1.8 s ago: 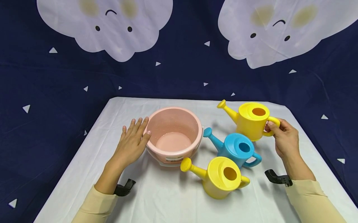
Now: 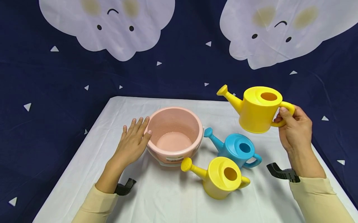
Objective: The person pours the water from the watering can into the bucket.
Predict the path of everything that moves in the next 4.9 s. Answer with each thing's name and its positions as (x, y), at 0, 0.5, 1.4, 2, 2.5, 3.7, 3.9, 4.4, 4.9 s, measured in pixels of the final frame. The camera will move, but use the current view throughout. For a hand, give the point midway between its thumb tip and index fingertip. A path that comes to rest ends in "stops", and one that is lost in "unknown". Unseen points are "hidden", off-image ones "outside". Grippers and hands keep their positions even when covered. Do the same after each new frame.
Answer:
yellow watering can: (259, 110) (252, 111) (239, 114) (233, 115) (230, 115) (227, 115) stops
right hand: (283, 106) (275, 106) (261, 108) (255, 107) (252, 107) (245, 104) (244, 103) (243, 102) (240, 100)

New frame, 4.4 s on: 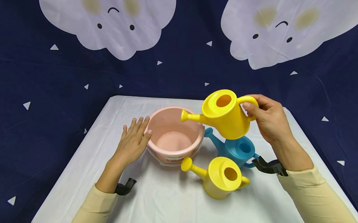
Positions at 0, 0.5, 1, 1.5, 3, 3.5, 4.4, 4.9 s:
right hand: (244, 102) (241, 100) (238, 99) (237, 98) (235, 97) stops

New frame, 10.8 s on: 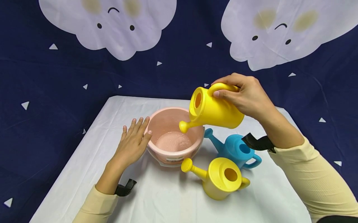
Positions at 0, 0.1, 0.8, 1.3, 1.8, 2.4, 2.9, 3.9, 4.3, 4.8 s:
yellow watering can: (217, 108) (217, 109) (219, 108) (222, 107) (223, 106) (223, 108) (223, 108) (226, 104) (228, 104) (232, 104)
right hand: (213, 89) (213, 89) (219, 89) (225, 87) (230, 85) (234, 89) (238, 89) (248, 88) (251, 91) (256, 94)

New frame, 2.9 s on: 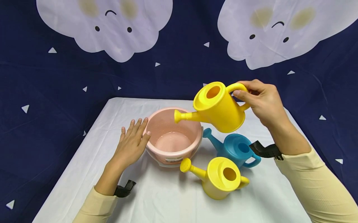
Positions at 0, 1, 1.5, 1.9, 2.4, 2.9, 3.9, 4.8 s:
yellow watering can: (220, 107) (223, 104) (224, 104) (228, 103) (234, 101) (236, 101) (237, 108) (233, 112)
right hand: (234, 88) (244, 87) (247, 90) (252, 93) (257, 96) (259, 97) (258, 109) (253, 114)

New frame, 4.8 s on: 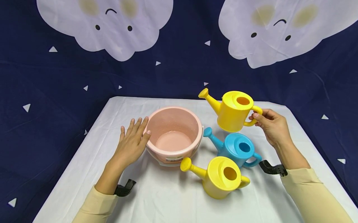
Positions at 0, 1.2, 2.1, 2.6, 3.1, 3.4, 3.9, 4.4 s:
yellow watering can: (234, 111) (227, 120) (226, 123) stops
right hand: (254, 113) (246, 122) (244, 125) (244, 127) (243, 129) stops

